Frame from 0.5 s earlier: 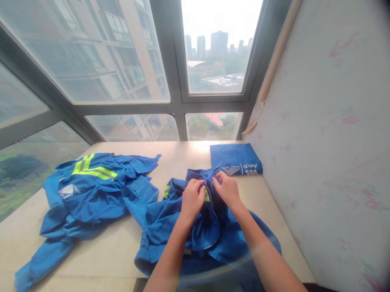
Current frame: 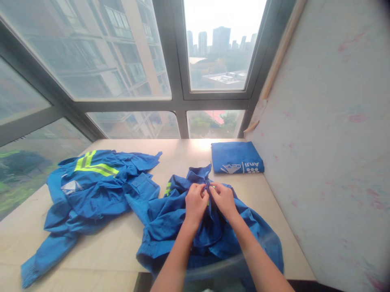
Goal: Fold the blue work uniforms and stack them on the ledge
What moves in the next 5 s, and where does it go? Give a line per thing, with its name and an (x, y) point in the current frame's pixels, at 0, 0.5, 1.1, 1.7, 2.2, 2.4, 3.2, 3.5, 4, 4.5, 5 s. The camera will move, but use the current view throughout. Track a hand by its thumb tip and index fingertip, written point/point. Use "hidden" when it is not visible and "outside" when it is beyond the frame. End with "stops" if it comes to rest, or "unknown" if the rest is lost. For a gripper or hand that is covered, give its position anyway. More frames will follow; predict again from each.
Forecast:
left hand: (205, 191)/(207, 186) (207, 190)/(207, 187) (205, 193)/(206, 188) (204, 192)/(205, 185) (203, 191)/(206, 186) (204, 191)/(207, 185) (204, 191)/(201, 191) (203, 194)/(199, 192) (202, 192)/(200, 191) (205, 196)/(199, 192) (206, 195)/(204, 198)
right hand: (211, 187)/(208, 187) (209, 187)/(208, 185) (209, 188)/(206, 186) (209, 192)/(203, 189) (210, 192)/(207, 190) (210, 191)/(208, 189) (206, 200)/(200, 196) (207, 205)/(200, 198) (206, 199)/(203, 196) (210, 194)/(206, 191) (211, 194)/(208, 193)

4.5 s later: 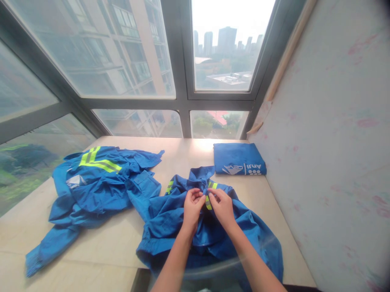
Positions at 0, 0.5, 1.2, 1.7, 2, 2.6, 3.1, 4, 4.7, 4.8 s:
left hand: (206, 196)/(200, 191) (207, 195)/(205, 198) (208, 196)/(210, 197) (206, 192)/(204, 197) (206, 192)/(202, 200) (207, 192)/(205, 193) (207, 193)/(205, 200) (189, 182)/(187, 181) (179, 183)/(178, 184) (176, 184)/(178, 185)
right hand: (211, 194)/(207, 191) (212, 193)/(209, 192) (213, 196)/(208, 192) (208, 201)/(202, 194) (208, 203)/(201, 200) (212, 202)/(206, 198) (209, 203)/(206, 194) (211, 201)/(211, 207) (216, 175)/(213, 173) (219, 177)/(216, 176)

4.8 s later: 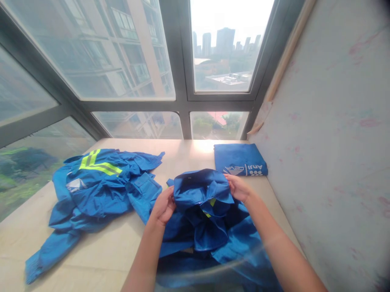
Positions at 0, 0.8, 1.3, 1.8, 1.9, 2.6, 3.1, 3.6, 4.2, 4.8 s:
left hand: (178, 186)/(179, 187) (180, 185)/(182, 188) (175, 188)/(174, 182) (179, 186)/(174, 177) (179, 184)/(173, 177) (174, 198)/(173, 190) (166, 252)/(160, 231) (151, 242)/(152, 227) (163, 246)/(165, 226) (157, 246)/(157, 228)
right hand: (221, 178)/(218, 178) (218, 177)/(219, 181) (221, 177)/(220, 177) (222, 177)/(222, 173) (223, 176)/(224, 172) (238, 190)/(236, 182) (263, 275)/(259, 243) (269, 240)/(268, 216) (257, 236)/(261, 213) (274, 278)/(273, 245)

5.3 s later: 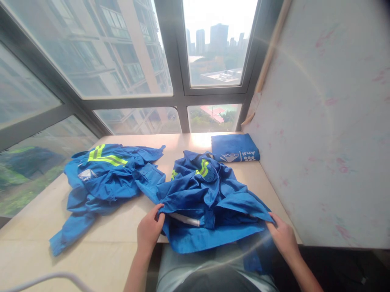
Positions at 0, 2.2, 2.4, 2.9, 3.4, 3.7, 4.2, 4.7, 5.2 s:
blue work jacket with reflective stripes: (209, 203) (198, 157) (201, 177) (202, 188) (201, 185) stops
right hand: (266, 218)/(263, 215) (273, 168)/(269, 159) (262, 200)/(256, 191) (271, 233)/(263, 221) (212, 200)/(210, 198) (209, 193)/(210, 184) (215, 189)/(213, 184) (209, 184)/(205, 176) (195, 197)/(197, 196)

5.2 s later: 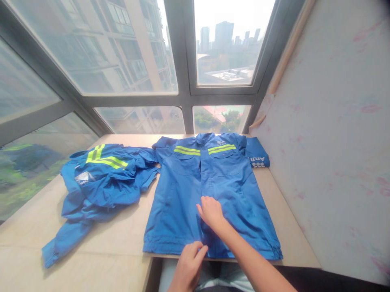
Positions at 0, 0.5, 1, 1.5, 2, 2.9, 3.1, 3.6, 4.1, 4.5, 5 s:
left hand: (200, 254)/(208, 249) (198, 261)/(207, 255) (196, 225)/(205, 219) (198, 172)/(200, 163) (203, 175)/(206, 168) (160, 225)/(155, 215) (155, 236)/(152, 227) (153, 229)/(147, 235) (149, 240)/(146, 238) (163, 226)/(160, 217) (223, 181)/(223, 173)
right hand: (199, 206)/(202, 204) (205, 195)/(202, 186) (202, 193)/(202, 189) (203, 161)/(203, 159) (202, 160)/(200, 157) (202, 189)/(197, 180) (208, 194)/(204, 185) (276, 227)/(276, 223) (273, 229)/(272, 233) (271, 221)/(269, 220) (251, 153)/(251, 152)

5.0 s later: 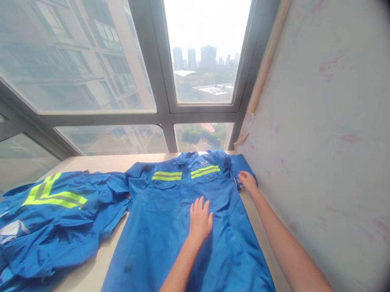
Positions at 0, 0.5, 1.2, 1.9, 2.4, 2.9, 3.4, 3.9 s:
blue work jacket with reflective stripes: (185, 223) (186, 221) (187, 218) (185, 227) (184, 229) (185, 226) (185, 231) (185, 234)
left hand: (209, 214)/(209, 202) (218, 197)/(219, 184) (199, 191)/(202, 192) (217, 207)/(215, 206) (204, 251)/(200, 238) (206, 253)/(211, 247) (201, 257)/(199, 247) (201, 272)/(201, 273)

